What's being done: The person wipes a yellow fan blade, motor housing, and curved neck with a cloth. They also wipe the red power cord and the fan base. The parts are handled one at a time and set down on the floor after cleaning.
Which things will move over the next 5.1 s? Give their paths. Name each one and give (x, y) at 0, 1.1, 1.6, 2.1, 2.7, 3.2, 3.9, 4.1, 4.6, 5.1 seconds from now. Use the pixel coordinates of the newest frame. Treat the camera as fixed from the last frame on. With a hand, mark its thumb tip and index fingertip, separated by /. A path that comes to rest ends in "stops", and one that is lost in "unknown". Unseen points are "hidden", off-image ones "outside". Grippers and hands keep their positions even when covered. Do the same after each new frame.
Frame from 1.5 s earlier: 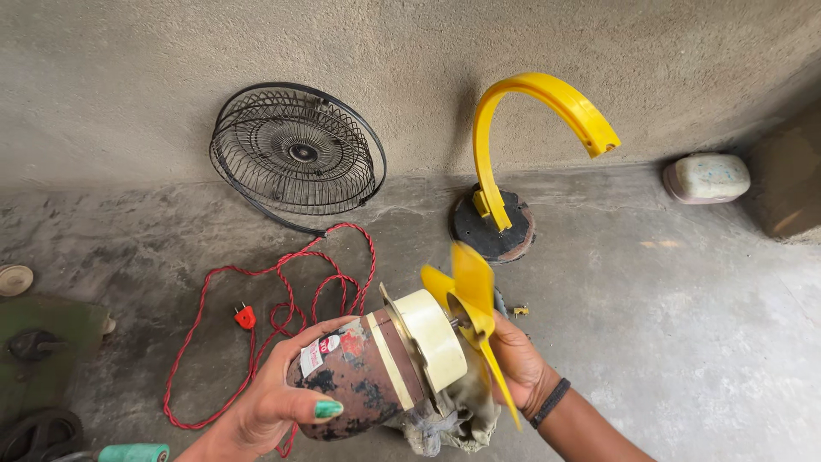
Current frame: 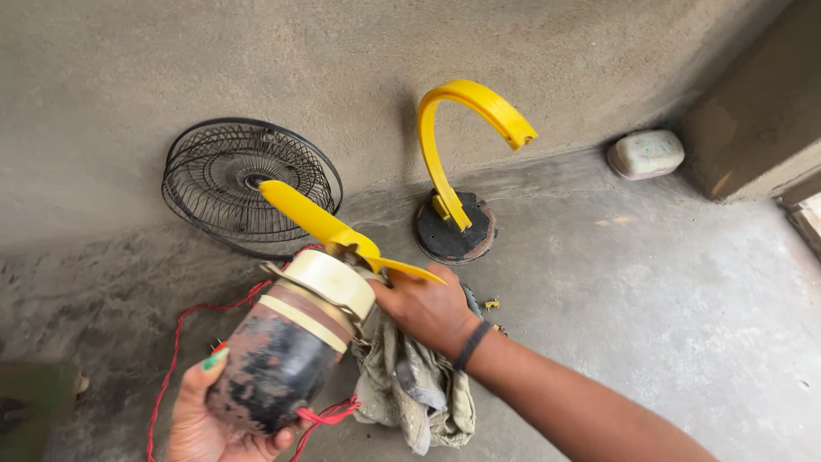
fan motor with yellow blades: (301, 321) (301, 322) (288, 310) (285, 316) (295, 312) (284, 310) (291, 331) (304, 339) (333, 367) (331, 356)
grey-beige cloth: (413, 382) (436, 356) (442, 360) (441, 362) (435, 357) (431, 358) (426, 328) (447, 332) (428, 381) (425, 409)
left hand: (215, 355)/(286, 340) (191, 359)/(286, 325) (175, 350)/(274, 312) (172, 360)/(257, 324) (184, 358)/(265, 321) (173, 350)/(262, 317) (182, 377)/(254, 335) (194, 382)/(272, 345) (223, 404)/(307, 374) (250, 318)/(306, 294)
right hand: (390, 295)/(368, 280) (393, 284)/(373, 270) (384, 273)/(376, 266) (392, 275)/(384, 268) (390, 267)/(373, 254) (393, 267)/(377, 253) (425, 277)/(418, 265) (445, 258)/(424, 259) (409, 275)/(384, 306) (411, 399)/(377, 377)

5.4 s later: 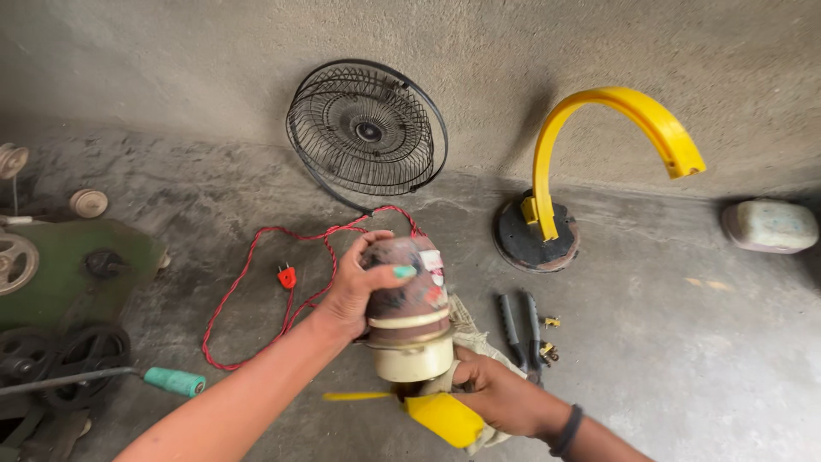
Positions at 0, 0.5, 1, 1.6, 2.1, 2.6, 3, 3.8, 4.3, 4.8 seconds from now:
fan motor with yellow blades: (409, 323) (421, 319) (432, 284) (441, 241) (474, 216) (472, 214) (427, 261) (438, 267) (428, 277) (411, 285)
grey-beige cloth: (472, 353) (486, 356) (482, 330) (462, 334) (516, 352) (476, 343) (446, 359) (485, 350) (470, 362) (453, 367)
left hand: (398, 268)/(397, 237) (433, 292)/(406, 236) (450, 279)/(412, 211) (456, 220)/(404, 166) (449, 160)/(374, 101) (392, 184)/(310, 127) (316, 238)/(344, 191) (361, 262)/(382, 234) (355, 273)/(371, 252) (338, 274)/(355, 253)
right hand: (439, 411)/(419, 395) (434, 397)/(424, 386) (468, 367)/(473, 354) (458, 354)/(468, 350) (565, 354)/(547, 303) (593, 286)/(535, 255) (555, 331)/(525, 283) (540, 318)/(510, 299) (509, 317)/(486, 306) (506, 349)/(503, 314)

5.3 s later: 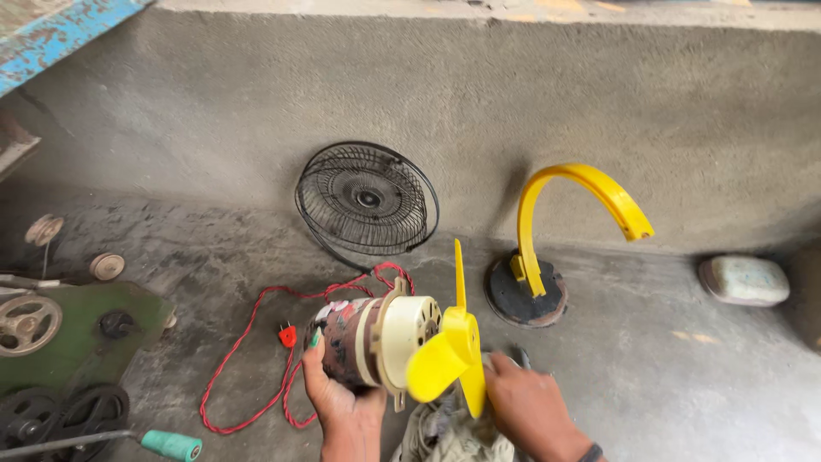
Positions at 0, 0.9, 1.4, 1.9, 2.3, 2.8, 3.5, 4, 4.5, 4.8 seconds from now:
fan motor with yellow blades: (395, 344) (402, 356) (396, 353) (389, 343) (373, 348) (363, 359) (413, 348) (461, 302) (442, 265) (435, 263)
grey-beige cloth: (449, 434) (458, 409) (470, 389) (435, 423) (445, 424) (445, 411) stops
red twisted power cord with plug: (285, 346) (285, 346) (285, 346) (285, 346) (285, 346) (285, 346) (285, 346) (285, 346) (313, 363) (310, 425)
left hand: (316, 334)/(337, 311) (316, 344)/(354, 320) (308, 349)/(336, 321) (307, 344)/(334, 313) (317, 341)/(317, 316) (319, 348)/(296, 343) (371, 348)/(419, 328) (408, 330)/(437, 353) (357, 374)/(358, 371) outside
right hand: (491, 395)/(482, 379) (454, 396)/(468, 362) (434, 401)/(461, 347) (459, 361)/(471, 348) (486, 426)/(491, 390) (528, 320)/(531, 304) (488, 353)/(458, 318) (481, 327)/(491, 280) (459, 277)/(483, 247) (439, 268)/(474, 250)

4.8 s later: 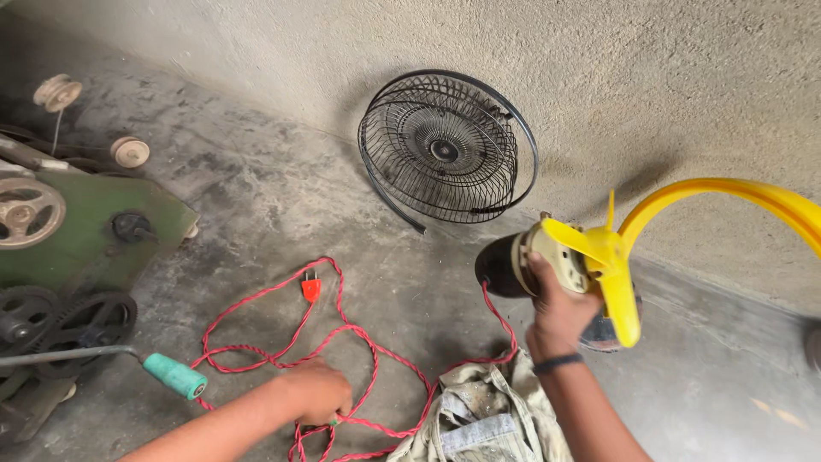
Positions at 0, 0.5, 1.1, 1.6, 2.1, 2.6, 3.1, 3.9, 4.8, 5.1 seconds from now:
fan motor with yellow blades: (554, 261) (524, 246) (535, 254) stops
grey-beige cloth: (485, 417) (485, 417) (485, 417) (511, 406) (485, 392) (475, 388) (531, 444) (518, 456) outside (557, 442)
red twisted power cord with plug: (336, 379) (332, 360) (339, 363) (335, 344) (347, 343) (330, 339) (360, 352) (354, 364) (427, 378) (416, 408)
left hand: (326, 417)/(327, 416) (324, 373)/(334, 375) (451, 340)/(439, 331) (466, 314)/(468, 312) (486, 345)/(489, 344) (471, 302)/(470, 310) (490, 302)/(497, 318) (479, 294)/(481, 304) (443, 297)/(449, 285) (518, 391)/(494, 360)
right hand: (537, 257)/(584, 244) (495, 249)/(537, 240) (509, 388)/(541, 356) (544, 359)/(525, 354) (483, 310)/(487, 308) (453, 332)/(462, 320) (525, 379)/(535, 367) (516, 388)/(521, 371) (535, 420)/(537, 415) (569, 397)/(550, 370)

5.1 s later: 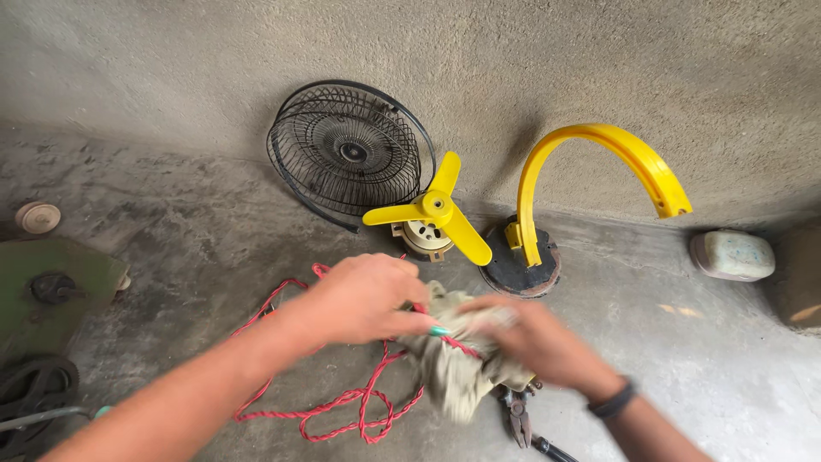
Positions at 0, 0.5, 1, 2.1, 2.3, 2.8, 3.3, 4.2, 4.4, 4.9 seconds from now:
grey-beige cloth: (462, 357) (561, 369) (514, 314) (464, 436) (427, 441) (421, 446) outside (384, 368) stops
red twisted power cord with plug: (353, 372) (326, 356) (335, 372) (348, 311) (333, 324) (332, 358) (282, 334) (315, 352) (314, 346) (299, 344)
left hand: (432, 330)/(412, 313) (359, 273)/(350, 263) (405, 273)/(418, 267) (274, 182)/(278, 192) (285, 277)/(294, 271) (358, 305)/(314, 288) (181, 144)/(168, 155) (373, 291)/(355, 287) (374, 283)/(356, 282) (335, 250)/(318, 248)
right hand: (485, 328)/(468, 313) (601, 331)/(585, 314) (591, 325)/(588, 302) (462, 398)/(451, 400) (433, 395)/(419, 392) (433, 458)/(420, 435) outside (426, 311)/(429, 308) (441, 311)/(445, 314) (426, 437)/(416, 374)

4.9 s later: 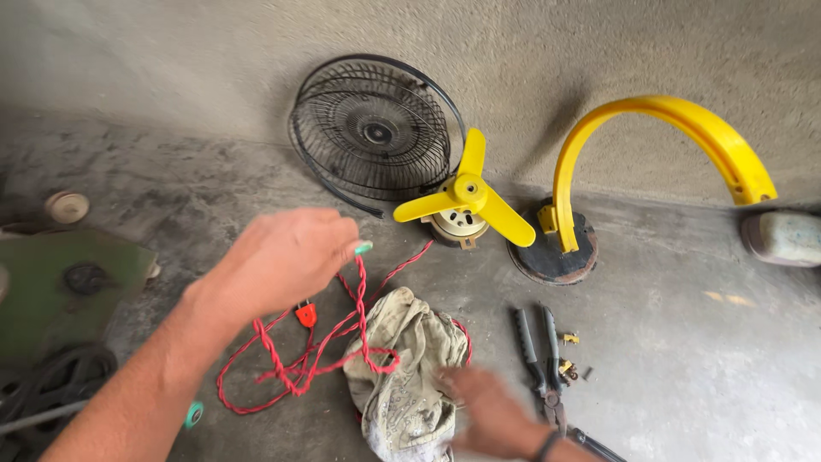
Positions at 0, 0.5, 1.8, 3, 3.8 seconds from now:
grey-beige cloth: (408, 372) (449, 378) (474, 381) (469, 350) (472, 388)
red twisted power cord with plug: (321, 346) (296, 385) (298, 302) (304, 405) (327, 348)
left hand: (358, 247)/(339, 245) (356, 281)/(337, 271) (66, 116)/(58, 124) (405, 348)/(440, 282) (336, 288)/(371, 233)
right hand: (449, 433)/(439, 369) (525, 342)/(493, 314) (486, 373)/(471, 294) (439, 336)/(433, 263) (465, 383)/(455, 330)

